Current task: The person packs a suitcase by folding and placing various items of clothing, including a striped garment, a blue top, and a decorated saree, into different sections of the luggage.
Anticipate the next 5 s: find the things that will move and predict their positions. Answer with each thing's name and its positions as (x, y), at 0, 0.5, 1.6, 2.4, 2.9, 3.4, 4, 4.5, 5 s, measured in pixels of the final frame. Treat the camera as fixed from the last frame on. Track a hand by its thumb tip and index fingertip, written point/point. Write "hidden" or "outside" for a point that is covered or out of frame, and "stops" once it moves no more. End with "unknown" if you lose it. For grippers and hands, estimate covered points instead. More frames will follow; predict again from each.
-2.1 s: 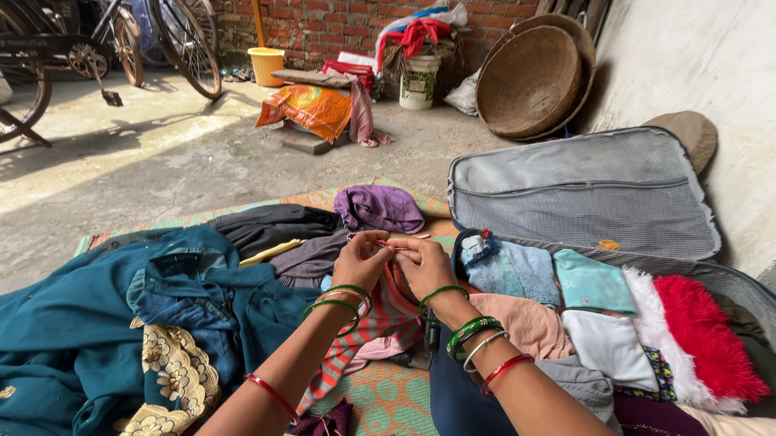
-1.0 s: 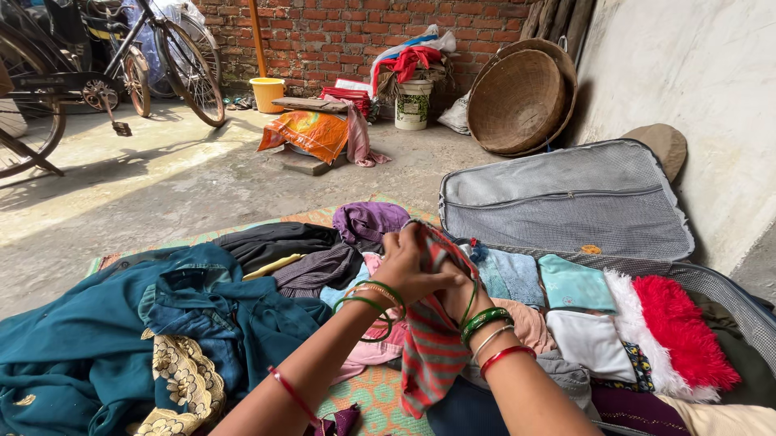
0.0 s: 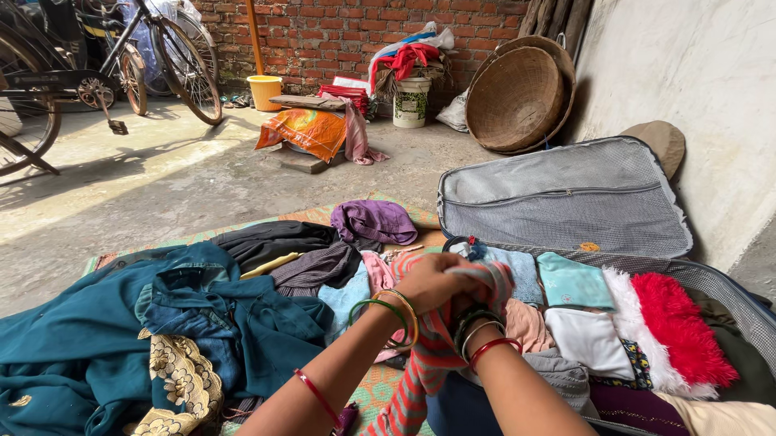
orange and grey striped pants: (434, 333) (412, 319) (377, 307) (423, 281) (407, 301) (416, 331) (434, 309) (440, 313) (441, 324)
left hand: (472, 283)/(470, 276) (417, 238)/(401, 236) (376, 254)/(364, 266) (401, 275)/(391, 292) (428, 230)/(425, 246) (471, 275)/(480, 267) (459, 253)/(462, 239) (427, 231)/(417, 222) (436, 239)/(439, 215)
right hand: (429, 270)/(417, 270) (402, 252)/(393, 249) (448, 246)/(454, 240) (452, 246)/(445, 242) (436, 272)/(434, 259) (417, 274)/(411, 273) (440, 241)/(434, 242) (424, 224)/(421, 221) (423, 253)/(416, 250)

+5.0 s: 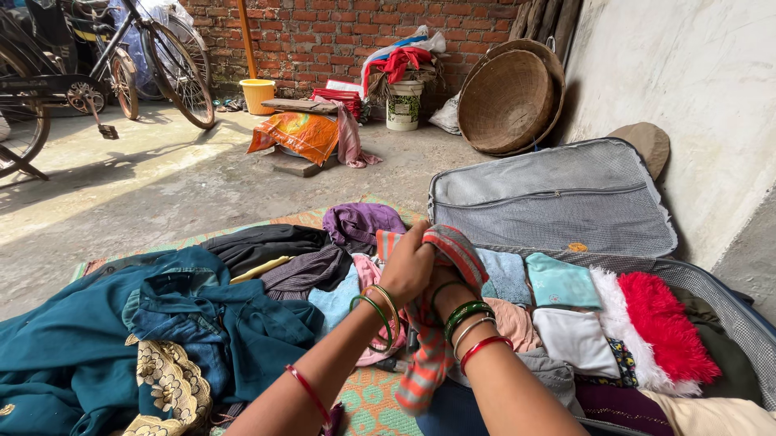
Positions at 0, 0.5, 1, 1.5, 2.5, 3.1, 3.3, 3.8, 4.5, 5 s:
orange and grey striped pants: (430, 327) (398, 320) (343, 293) (362, 288) (393, 315) (384, 318) (380, 318) (384, 319) (381, 283) (390, 285)
left hand: (425, 242)/(428, 218) (386, 223)/(385, 224) (331, 208)/(327, 216) (348, 222)/(342, 224) (407, 259)/(406, 242) (419, 235)/(427, 251) (414, 224)/(426, 248) (422, 263)/(427, 260) (349, 192)/(359, 215) (388, 229)/(393, 243)
right hand: (413, 256)/(407, 253) (391, 262)/(385, 258) (402, 249)/(400, 250) (428, 250)/(425, 250) (451, 227)/(446, 224) (438, 241)/(439, 219) (433, 236)/(429, 214) (440, 211)/(446, 208) (400, 290)/(400, 280) (422, 257)/(406, 235)

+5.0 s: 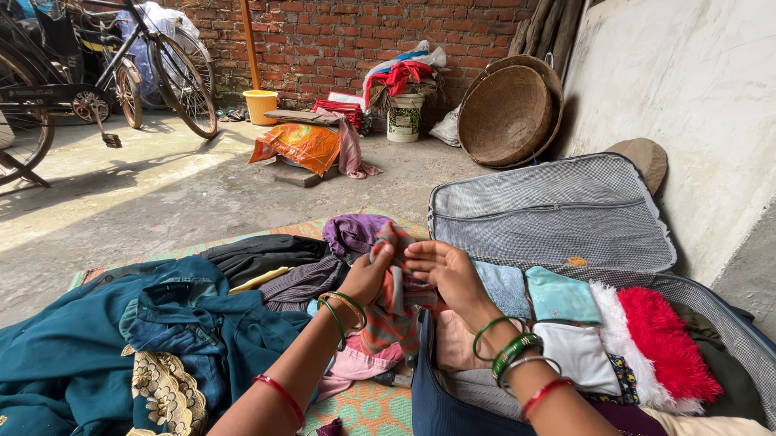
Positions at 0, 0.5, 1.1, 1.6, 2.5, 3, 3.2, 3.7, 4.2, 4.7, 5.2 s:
orange and grey striped pants: (390, 300) (401, 321) (395, 327) (355, 340) (392, 302) (403, 302) (386, 339) (402, 286) (415, 277) (412, 280) (415, 327)
left hand: (389, 244)/(394, 257) (389, 255)/(368, 264) (368, 274)/(378, 259) (383, 237)/(381, 234) (356, 239)/(368, 234) (407, 294)/(386, 289) (434, 309)/(419, 286) (376, 266)/(362, 263) (418, 325)/(407, 307) (428, 259)/(400, 231) (423, 301)/(430, 284)
right hand: (423, 273)/(408, 250) (427, 261)/(438, 260) (449, 259)/(439, 260) (368, 292)/(387, 247) (443, 279)/(399, 258) (421, 267)/(408, 266) (401, 251)/(410, 250) (415, 239)/(414, 235) (418, 210)/(420, 207) (406, 199)/(414, 198) (409, 282)/(402, 268)

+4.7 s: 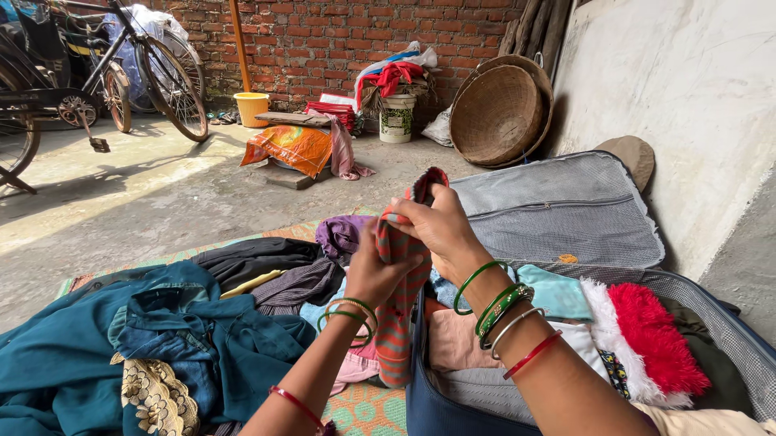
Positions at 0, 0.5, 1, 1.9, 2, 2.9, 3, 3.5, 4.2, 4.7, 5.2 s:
orange and grey striped pants: (403, 281) (407, 328) (417, 323) (399, 280) (403, 282) (486, 298) (519, 308) (598, 389) (602, 407) (593, 420) (589, 418)
left hand: (418, 260)/(390, 232) (415, 301)/(422, 284) (399, 267)/(396, 263) (381, 286)/(409, 272) (381, 289)/(405, 277) (496, 322)/(507, 314) (513, 309)/(526, 315) (568, 389)/(538, 346) (589, 433)/(579, 383) (569, 420)/(575, 388) outside/(598, 408)
right hand: (395, 199)/(403, 199) (400, 282)/(393, 269) (431, 293)/(431, 293) (426, 266)/(421, 264) (430, 268)/(422, 264) (524, 294)/(507, 298) (553, 304)/(534, 305) (614, 384)/(609, 381) (625, 429)/(597, 382) (616, 432)/(590, 394) (616, 420)/(600, 400)

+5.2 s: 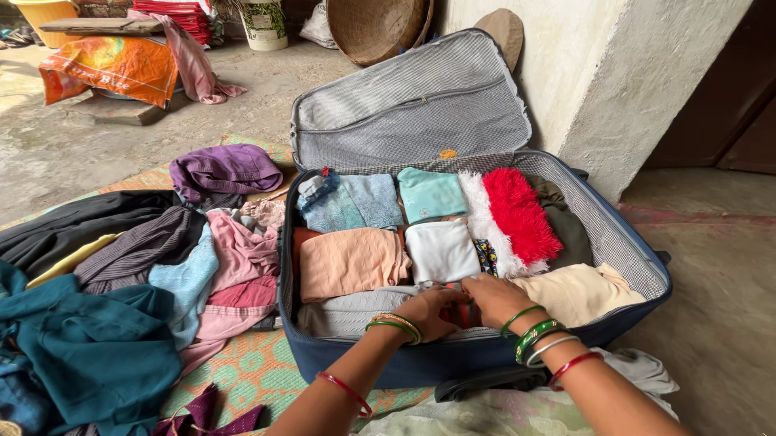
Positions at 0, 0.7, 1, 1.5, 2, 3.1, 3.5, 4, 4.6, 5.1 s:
orange and grey striped pants: (461, 311) (465, 312) (466, 292) stops
folded grey garment: (352, 315) (352, 315) (389, 318) (386, 324) (381, 323) (366, 309) stops
left hand: (456, 332)/(468, 301) (458, 362)/(461, 349) (390, 325)/(399, 302) (394, 339)/(399, 313) (385, 316)/(390, 278) (358, 291)/(360, 242) (340, 265)/(343, 211) (325, 254)/(345, 214) (318, 266)/(330, 244) (161, 354)/(170, 333)
right hand: (483, 306)/(471, 292) (474, 338)/(454, 310) (418, 319)/(410, 283) (412, 325)/(400, 303) (409, 320)/(398, 278) (392, 285)/(369, 239) (378, 273)/(355, 211) (382, 266)/(354, 214) (344, 246)/(336, 235) (126, 337)/(115, 326)

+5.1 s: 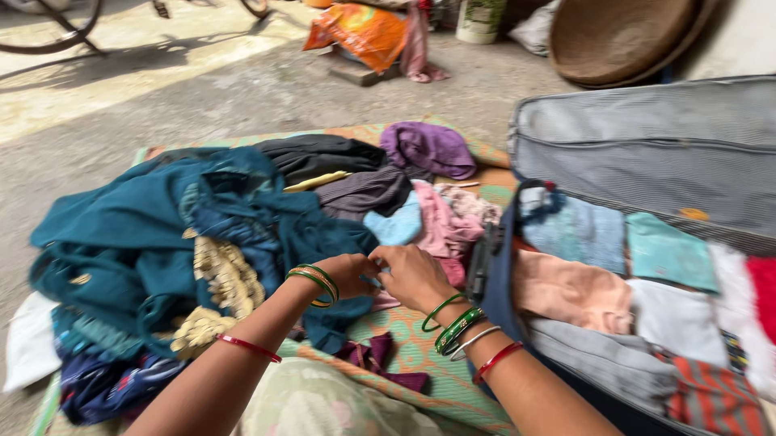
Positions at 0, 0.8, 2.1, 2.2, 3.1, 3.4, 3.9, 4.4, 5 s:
teal saree with gold embroidery: (188, 242) (224, 237) (294, 223) (294, 221) (343, 225) (343, 235) (393, 264) (415, 253) (596, 255)
left hand: (375, 295)/(380, 279) (268, 271)/(261, 281) (295, 205)/(269, 220) (268, 222)/(244, 199) (383, 210)/(378, 209) (408, 211)/(394, 192) (440, 241)/(432, 234) (481, 143)/(488, 149) (715, 154)/(614, 63)
right hand: (379, 274)/(370, 261) (300, 271)/(312, 259) (365, 208)/(364, 202) (362, 233)/(367, 209) (385, 343)/(390, 297) (398, 333)/(402, 315) (489, 160)/(480, 185) (553, 170)/(546, 174) (739, 149)/(739, 116)

